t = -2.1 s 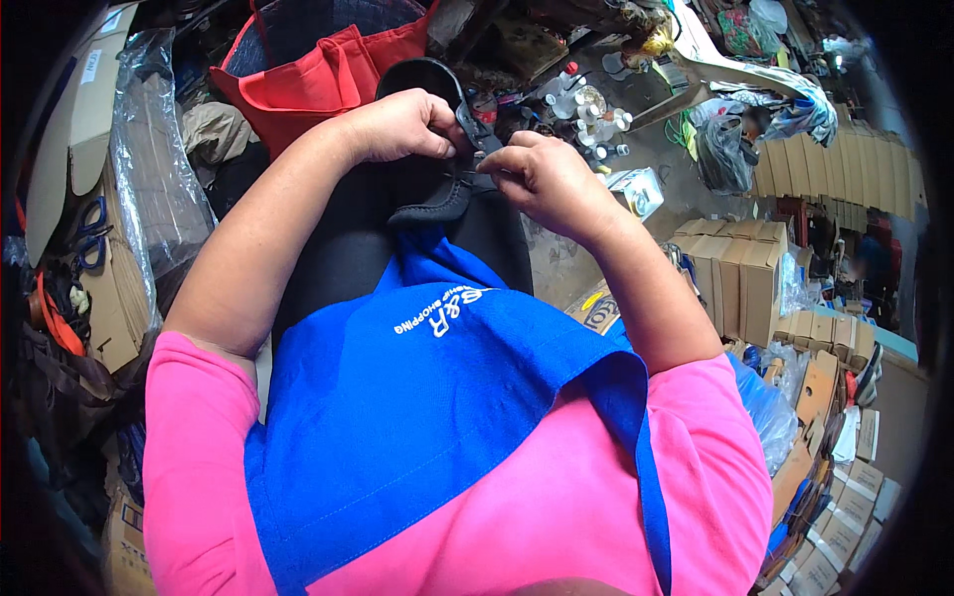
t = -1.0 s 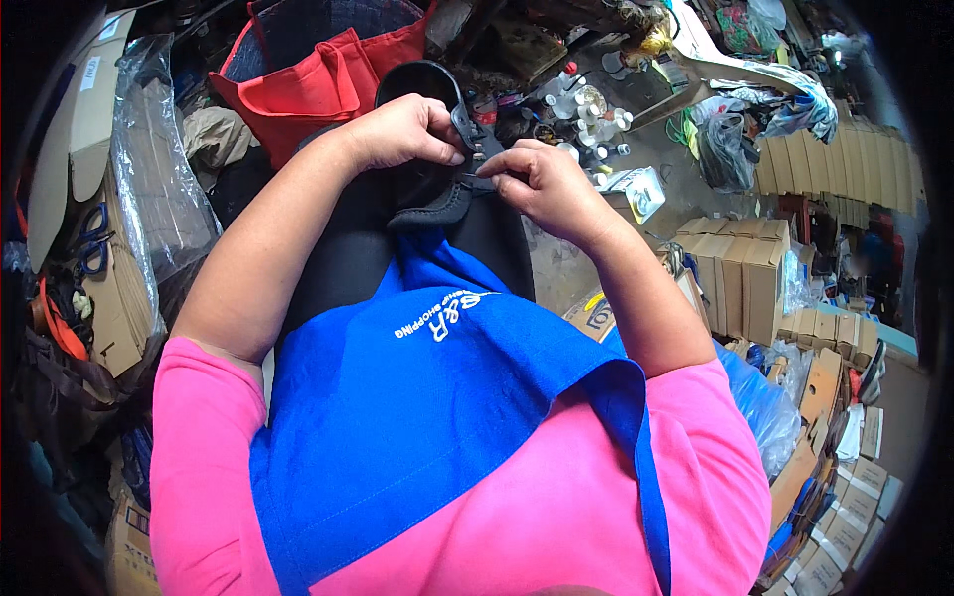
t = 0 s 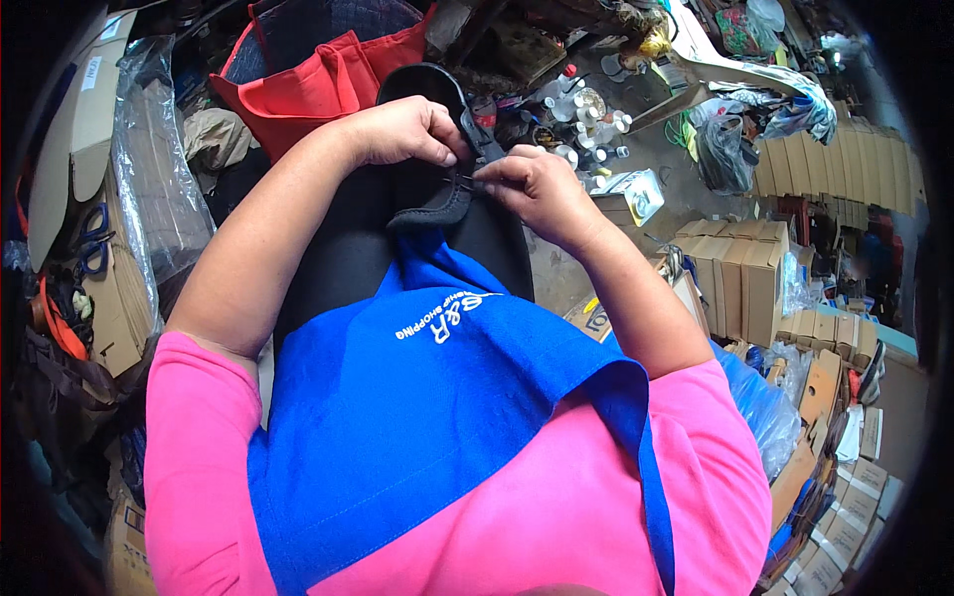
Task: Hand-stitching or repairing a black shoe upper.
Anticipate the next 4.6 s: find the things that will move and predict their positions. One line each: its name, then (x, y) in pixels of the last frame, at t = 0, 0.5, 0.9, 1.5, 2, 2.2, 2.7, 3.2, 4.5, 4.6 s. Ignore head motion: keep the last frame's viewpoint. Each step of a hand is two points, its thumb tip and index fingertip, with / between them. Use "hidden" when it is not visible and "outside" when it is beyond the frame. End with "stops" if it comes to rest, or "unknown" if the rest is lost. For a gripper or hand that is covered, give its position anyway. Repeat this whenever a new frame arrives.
metal sewing needle: hidden hidden hidden hidden (415, 182) (446, 179) (440, 178) (440, 179) (470, 171) (472, 171)
left hand: (448, 166)/(462, 160) (450, 166)/(462, 157) (443, 174)/(465, 160) (399, 133)/(426, 124) (400, 192)/(400, 183) (415, 185)/(424, 173) (405, 182)/(420, 171) (410, 182)/(424, 174) (440, 185)/(433, 170) (441, 186)/(437, 172)
right hand: (493, 191)/(483, 178) (486, 187)/(479, 173) (498, 176)/(485, 171) (483, 191)/(473, 177) (486, 208)/(464, 182) (490, 190)/(468, 177) (486, 179)/(467, 176) (488, 180)/(468, 177) (473, 189)/(464, 172) (467, 187)/(462, 174)

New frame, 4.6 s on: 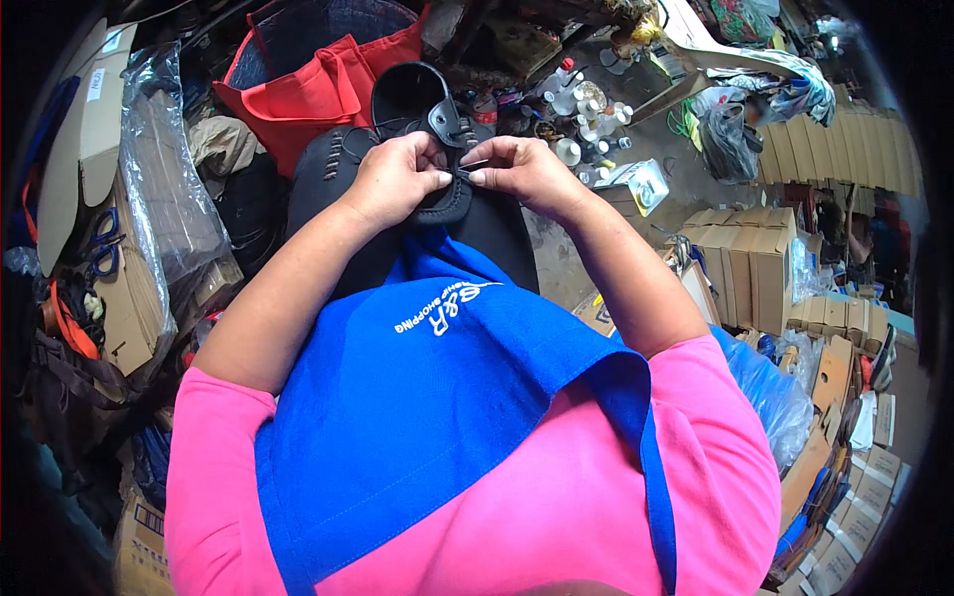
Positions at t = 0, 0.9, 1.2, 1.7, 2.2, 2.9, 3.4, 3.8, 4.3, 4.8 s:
black stitching thread: hidden (490, 185) (490, 175) (430, 171) (352, 169) (355, 174) hidden hidden hidden hidden
left hand: (444, 180)/(439, 166) (437, 173)/(433, 166) (440, 170)/(435, 164) (413, 183)/(422, 178) (227, 200)/(225, 199) (109, 260)/(105, 255) (446, 160)/(438, 104) (445, 160)/(454, 132) (443, 168)/(463, 159) (430, 171)/(445, 154)
right hand: (469, 179)/(463, 167) (516, 160)/(526, 162) (503, 134)/(514, 120) (489, 174)/(467, 165) (582, 113)/(576, 120) (646, 202)/(651, 199) (495, 158)/(488, 147) (486, 165)/(479, 155) (485, 182)/(472, 170) (468, 176)/(467, 172)

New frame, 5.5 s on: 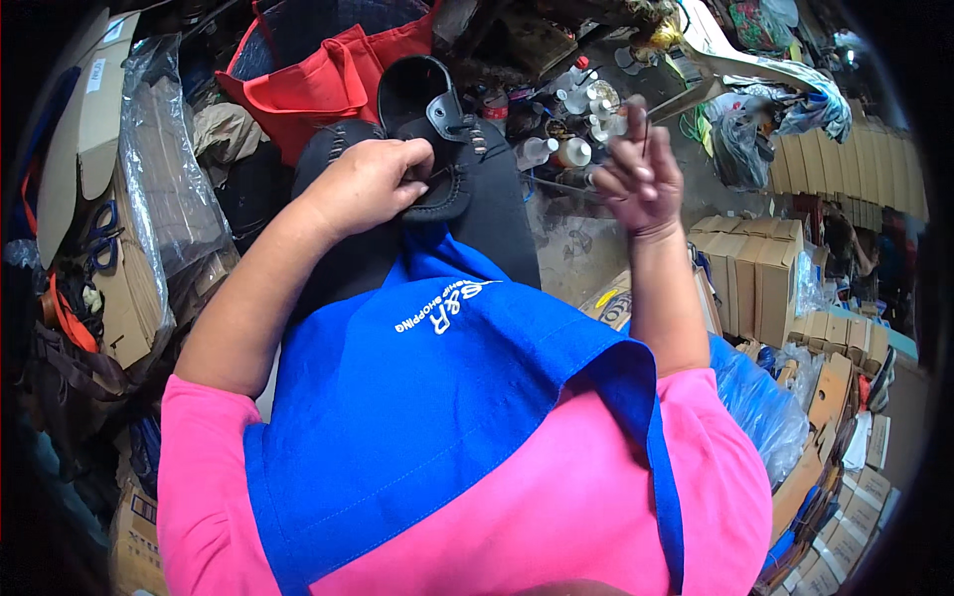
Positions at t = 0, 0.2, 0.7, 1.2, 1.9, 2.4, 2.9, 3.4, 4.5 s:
black stitching thread: (522, 173) (491, 173) (401, 166) (488, 171) (352, 165) hidden hidden hidden hidden
left hand: (414, 193)/(416, 174) (365, 127)/(367, 118) (324, 94)/(324, 135) (425, 242)/(435, 201) (430, 238)/(450, 199) (408, 154)/(427, 121) (457, 156)/(466, 134) (456, 157)/(471, 145) (381, 140)/(415, 122)
right hand: (660, 134)/(621, 111) (599, 157)/(569, 138) (524, 201)/(548, 209) (600, 165)/(564, 165) (484, 194)/(499, 190) (519, 190)/(502, 172) (516, 189)/(497, 175) (514, 180)/(492, 167) (491, 194)/(480, 178)

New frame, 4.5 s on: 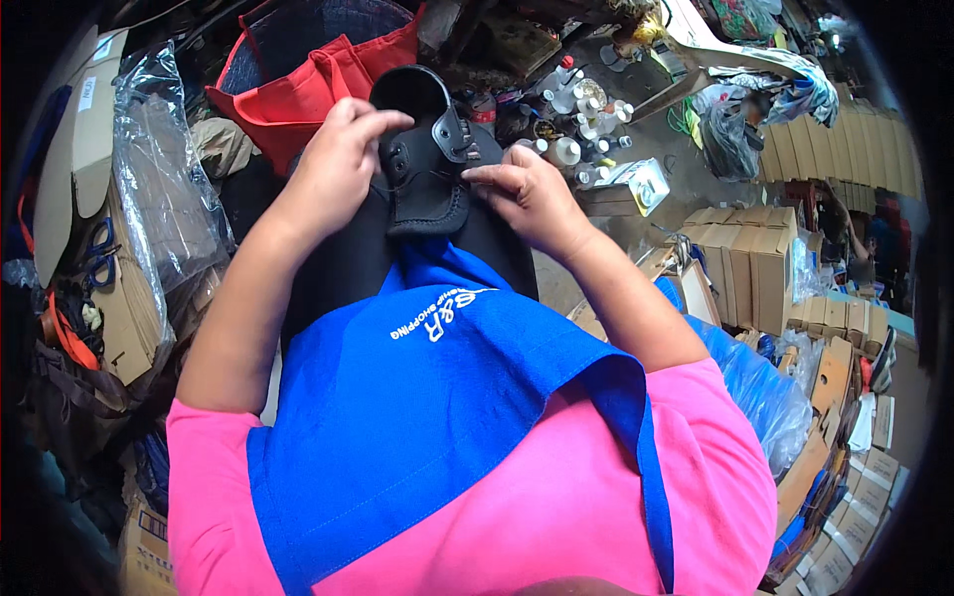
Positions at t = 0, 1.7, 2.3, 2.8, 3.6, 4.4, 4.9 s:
metal sewing needle: hidden hidden hidden (482, 174) hidden hidden (468, 158)
black stitching thread: hidden hidden hidden (484, 204) (397, 186) (352, 179) hidden
left hand: (371, 149)/(403, 129) (413, 190)/(429, 170) (437, 180)/(441, 169) (429, 180)/(429, 171) (329, 205)/(342, 194) (134, 246)/(129, 245) (445, 165)/(444, 110)
right hand: (482, 197)/(471, 182) (483, 195)/(463, 176) (461, 186)/(466, 181) (512, 202)/(518, 194) (524, 178)/(524, 172) (629, 206)/(625, 196) (489, 159)/(482, 149)

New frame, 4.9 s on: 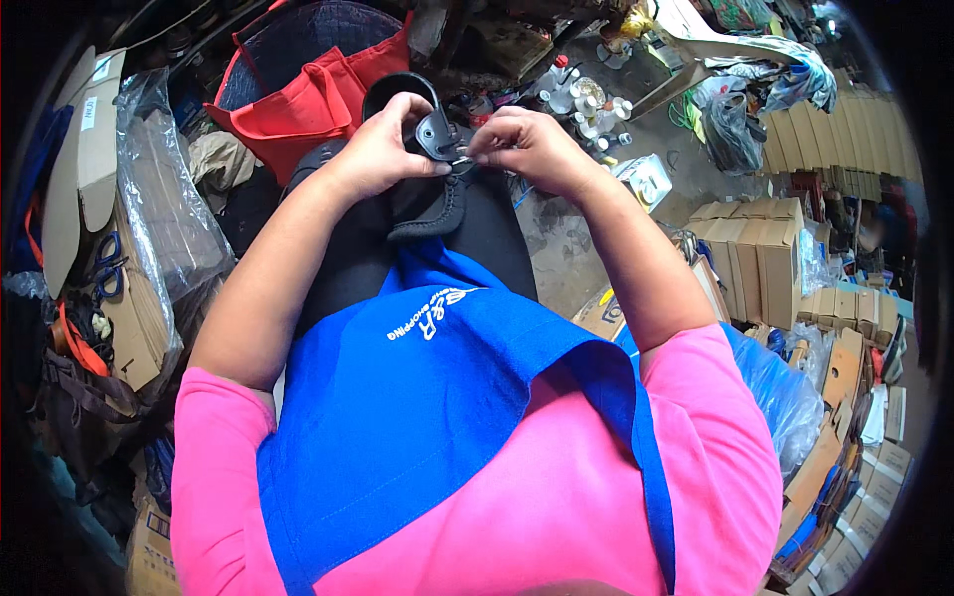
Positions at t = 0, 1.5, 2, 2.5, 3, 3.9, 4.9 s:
metal sewing needle: (462, 159) hidden hidden hidden hidden hidden (463, 186)
left hand: (439, 167)/(436, 114) (435, 157)/(433, 126) (348, 208)/(353, 196) (300, 96)/(333, 131) (251, 174)/(259, 145) (442, 185)/(440, 166) (438, 177)/(438, 166)
right hand: (483, 159)/(475, 150) (462, 179)/(457, 171) (591, 141)/(559, 119) (500, 188)/(522, 200) (590, 172)/(563, 168) (470, 215)/(481, 208) (490, 194)/(479, 182)

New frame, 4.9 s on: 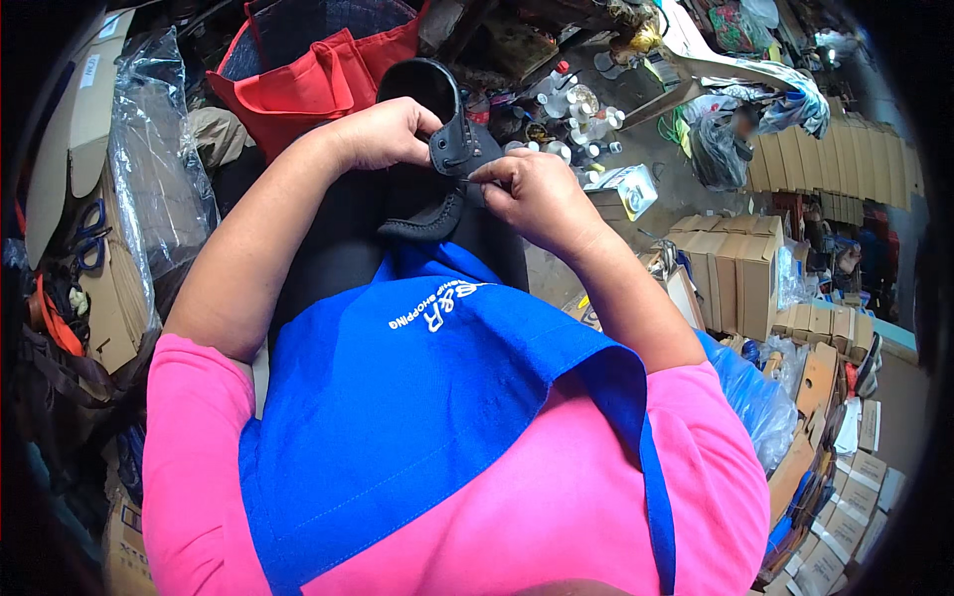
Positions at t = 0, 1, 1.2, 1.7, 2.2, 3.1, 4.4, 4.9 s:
metal sewing needle: hidden hidden hidden (434, 188) hidden hidden (476, 170) (484, 168)
left hand: (439, 170)/(439, 159) (433, 148)/(439, 119) (368, 144)/(390, 126) (394, 195)/(411, 184) (396, 179)/(409, 172) (408, 174)/(414, 170) (399, 182)/(404, 173) (424, 182)/(421, 178)
right hand: (491, 191)/(480, 178) (466, 191)/(466, 177) (475, 198)/(468, 182) (482, 190)/(462, 178) (478, 185)/(460, 176) (477, 187)/(459, 175) (474, 188)/(482, 183) (512, 134)/(518, 125)

